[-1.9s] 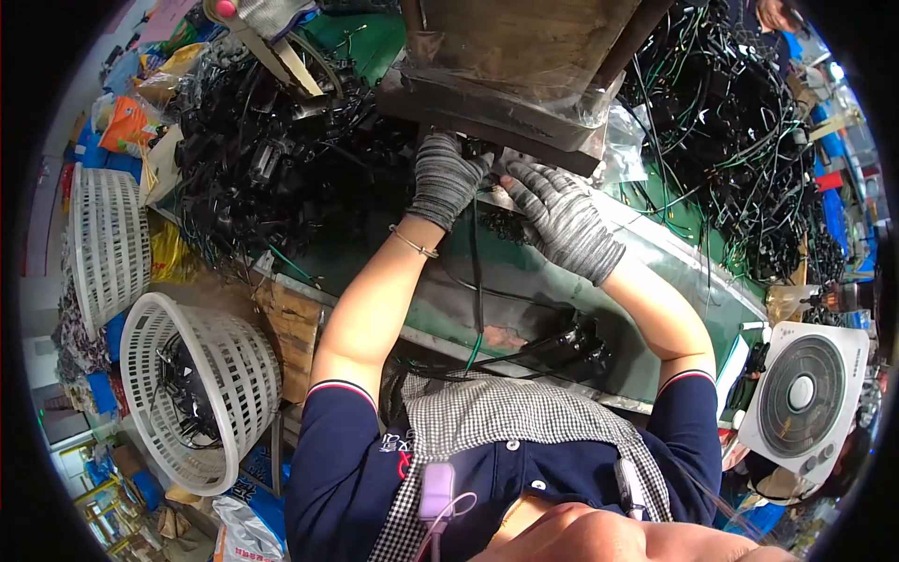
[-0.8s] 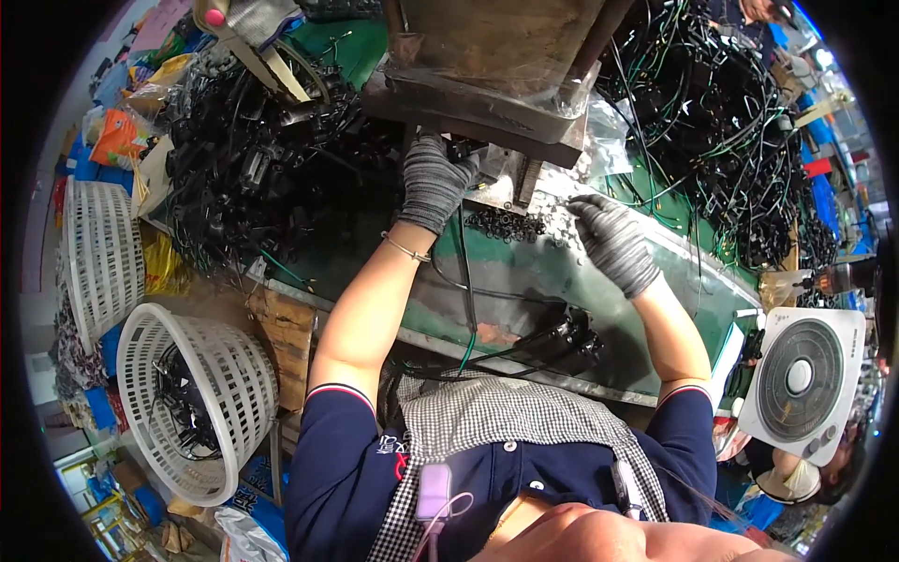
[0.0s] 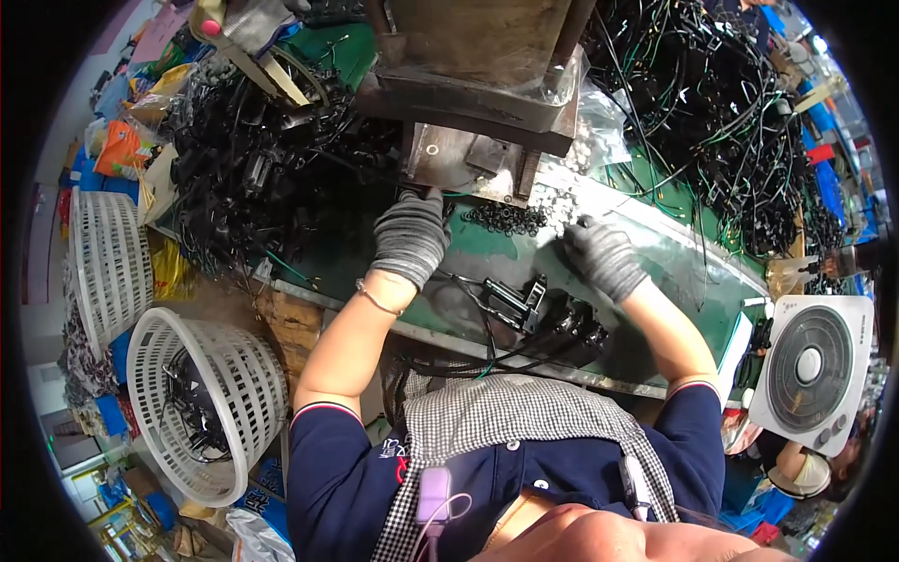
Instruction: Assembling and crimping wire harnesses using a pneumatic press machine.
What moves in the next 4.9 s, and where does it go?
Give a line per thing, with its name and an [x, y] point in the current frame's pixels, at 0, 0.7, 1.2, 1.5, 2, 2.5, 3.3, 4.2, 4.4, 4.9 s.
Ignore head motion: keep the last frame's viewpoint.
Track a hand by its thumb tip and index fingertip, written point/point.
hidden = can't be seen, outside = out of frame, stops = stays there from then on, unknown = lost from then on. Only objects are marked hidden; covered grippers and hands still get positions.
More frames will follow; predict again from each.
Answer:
black ignition coil with cable: [419, 197] [474, 219] [460, 154] [457, 147] [462, 144] [461, 143] [446, 159] [507, 317] [482, 311] [482, 311]
left hand: [441, 223]/[428, 195] [481, 238]/[477, 196] [462, 161]/[451, 142] [468, 152]/[450, 136] [470, 153]/[451, 135] [468, 152]/[451, 134] [451, 161]/[433, 132] [497, 305]/[493, 270] [389, 240]/[369, 210] [231, 219]/[223, 171]
right hand: [572, 249]/[574, 240] [521, 232]/[503, 219] [492, 235]/[477, 189] [502, 337]/[477, 316] [504, 330]/[475, 316] [512, 339]/[485, 332] [521, 327]/[493, 322] [556, 334]/[532, 335] [588, 304]/[571, 297] [597, 232]/[592, 220]

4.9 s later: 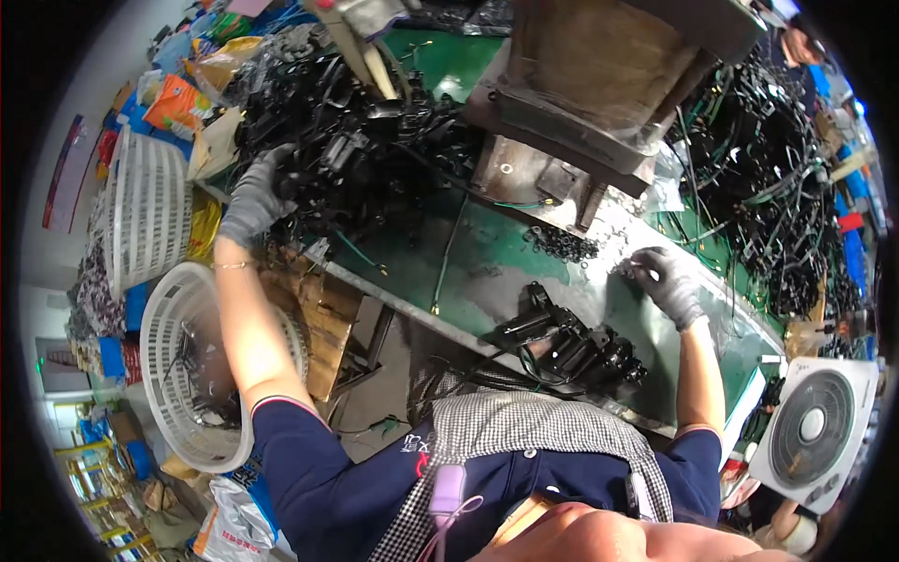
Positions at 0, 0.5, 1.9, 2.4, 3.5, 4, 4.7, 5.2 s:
black ignition coil with cable: [292, 180] [427, 248] [533, 183] [525, 171] [534, 187] [537, 308] [523, 319] [523, 319]
black ignition coil with cable: hidden hidden hidden hidden hidden hidden [267, 179] [358, 194]
left hand: [291, 195]/[292, 146] [435, 237]/[423, 210] [539, 194]/[532, 163] [536, 178]/[529, 151] [536, 190]/[523, 162] [533, 324]/[547, 297] [262, 193]/[273, 158] [355, 189]/[359, 170]
right hand: [640, 270]/[637, 259] [622, 269]/[622, 261] [565, 240]/[545, 207] [544, 363]/[524, 336] [632, 285]/[630, 271] [632, 285]/[635, 276] [633, 277]/[642, 273] [587, 269]/[587, 260]

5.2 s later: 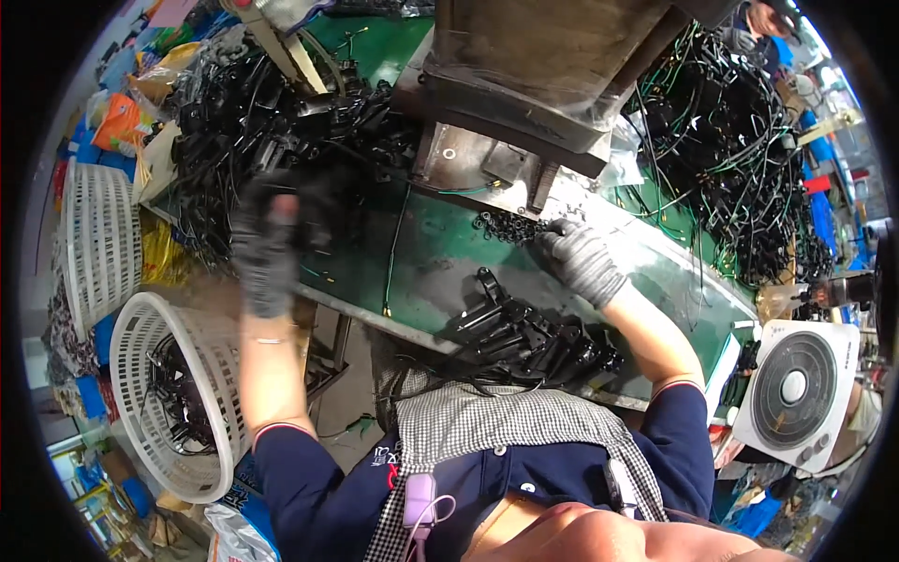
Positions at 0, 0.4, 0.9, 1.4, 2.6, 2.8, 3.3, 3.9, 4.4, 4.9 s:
black ignition coil with cable: [292, 204] [482, 230] [509, 234] [505, 221] [477, 155] [476, 153] [482, 159] [488, 157] [445, 162] [455, 294]
left hand: [288, 200]/[292, 177] [485, 239]/[472, 201] [504, 250]/[505, 211] [499, 234]/[502, 192] [488, 158]/[478, 136] [488, 159]/[479, 138] [488, 159]/[470, 143] [490, 160]/[475, 139] [455, 168]/[441, 146] [395, 263]/[392, 240]
right hand: [545, 254]/[545, 243] [542, 248]/[540, 236] [541, 238]/[535, 230] [529, 232]/[528, 225] [536, 236]/[516, 199] [546, 240]/[527, 209] [515, 167]/[516, 149] [510, 158]/[508, 141] [570, 251]/[569, 233] [572, 251]/[574, 242]

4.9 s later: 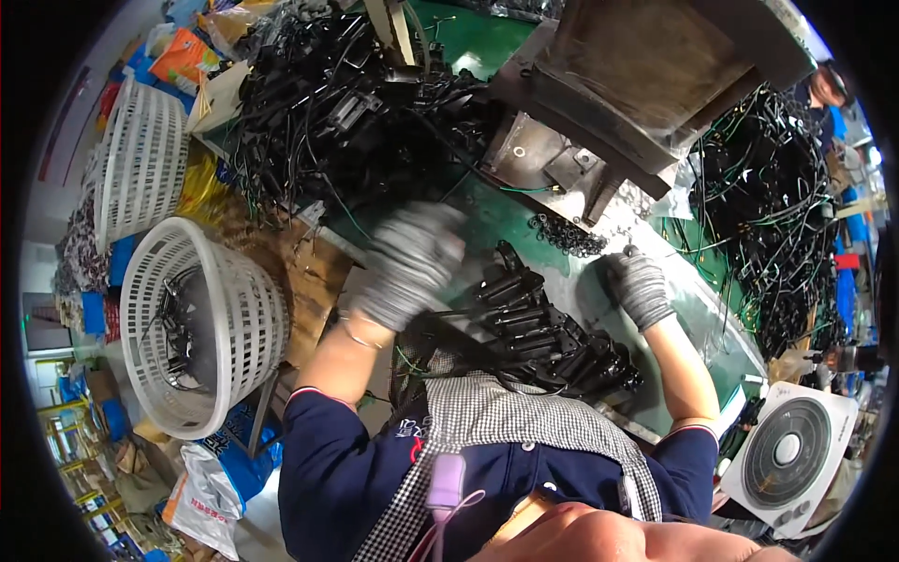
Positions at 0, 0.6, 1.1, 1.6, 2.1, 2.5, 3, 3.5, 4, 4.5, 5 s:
black ignition coil with cable: hidden [269, 188] [286, 232] [436, 255] [452, 246] [529, 229] [535, 189] [540, 159] [540, 155] [539, 154] [608, 304]
left hand: [451, 238]/[453, 215] [279, 184]/[278, 168] [282, 232]/[271, 203] [420, 275]/[425, 250] [453, 256]/[457, 216] [529, 252]/[534, 208] [542, 210]/[540, 175] [551, 167]/[537, 147] [552, 166]/[540, 146] [548, 168]/[539, 139] [597, 316]/[612, 278]
right hand: [612, 269]/[614, 262] [616, 270]/[616, 263] [617, 267]/[618, 260] [596, 267]/[597, 259] [591, 259]/[590, 252] [559, 245]/[555, 238] [576, 220]/[554, 195] [584, 223]/[582, 180] [598, 242]/[592, 212] [624, 258]/[622, 238] [625, 281]/[630, 274]

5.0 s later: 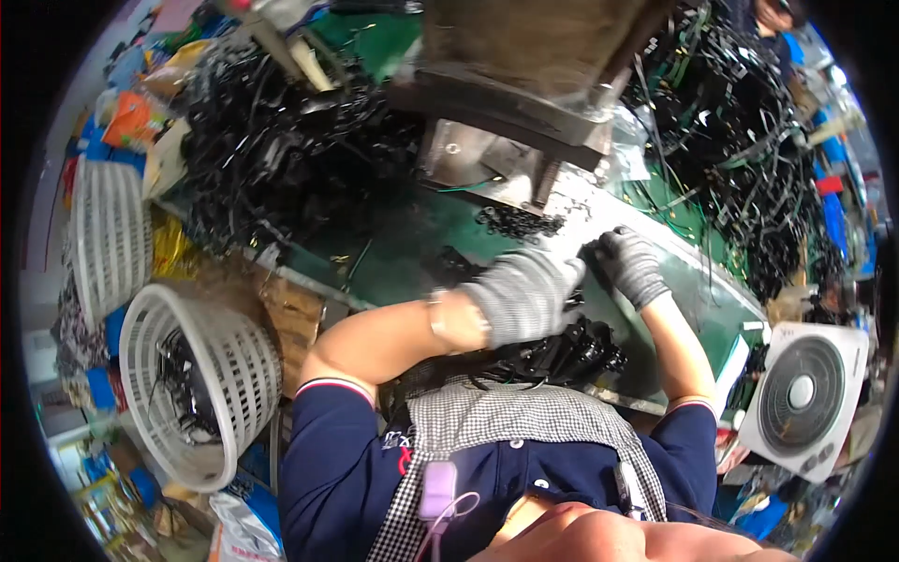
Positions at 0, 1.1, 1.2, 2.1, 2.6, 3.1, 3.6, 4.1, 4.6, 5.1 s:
black ignition coil with cable: [573, 288] [578, 310] stops
black ignition coil with cable: hidden [241, 230] [245, 231] [481, 223] [497, 220] [478, 148] [476, 145] [477, 144] [561, 239] [529, 283]
left hand: [563, 303]/[572, 261] [240, 234]/[243, 204] [245, 235]/[244, 206] [482, 236]/[476, 205] [502, 235]/[496, 200] [487, 157]/[472, 140] [495, 153]/[478, 138] [494, 156]/[476, 143] [558, 284]/[572, 258] [345, 218]/[323, 189]
right hand: [596, 256]/[600, 247] [549, 237]/[548, 232] [550, 244]/[548, 239] [531, 234]/[519, 218] [535, 237]/[511, 210] [554, 216]/[542, 166] [577, 279]/[567, 269] [583, 277]/[583, 268] [564, 233]/[564, 225] [576, 243]/[577, 233]

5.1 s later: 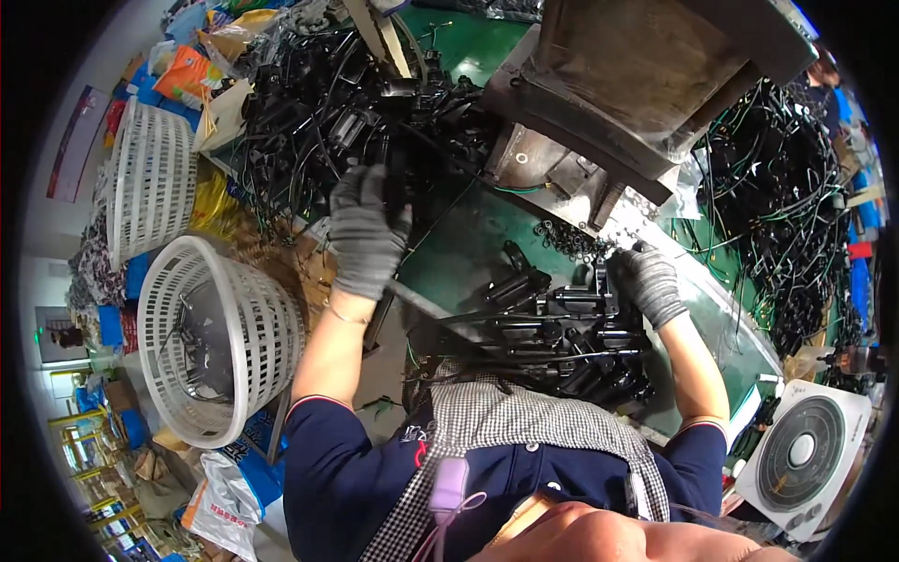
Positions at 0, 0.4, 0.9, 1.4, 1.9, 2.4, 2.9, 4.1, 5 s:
black ignition coil with cable: [393, 183] [387, 177] [342, 185] [527, 225] [544, 174] [542, 168] [541, 161] [521, 262] hidden
black ignition coil with cable: hidden hidden hidden hidden hidden hidden hidden [306, 182] [524, 256]
left hand: [408, 203]/[392, 171] [396, 181]/[382, 151] [352, 172]/[318, 146] [539, 243]/[537, 206] [543, 177]/[541, 145] [545, 163]/[537, 137] [549, 164]/[539, 136] [317, 205]/[279, 180] [414, 211]/[408, 171]
right hand: [619, 268]/[621, 259] [614, 265]/[613, 254] [609, 255]/[603, 245] [576, 247]/[561, 234] [584, 226]/[567, 180] [592, 248]/[578, 202] [598, 259]/[585, 228] [633, 278]/[630, 264] [627, 269]/[625, 256]

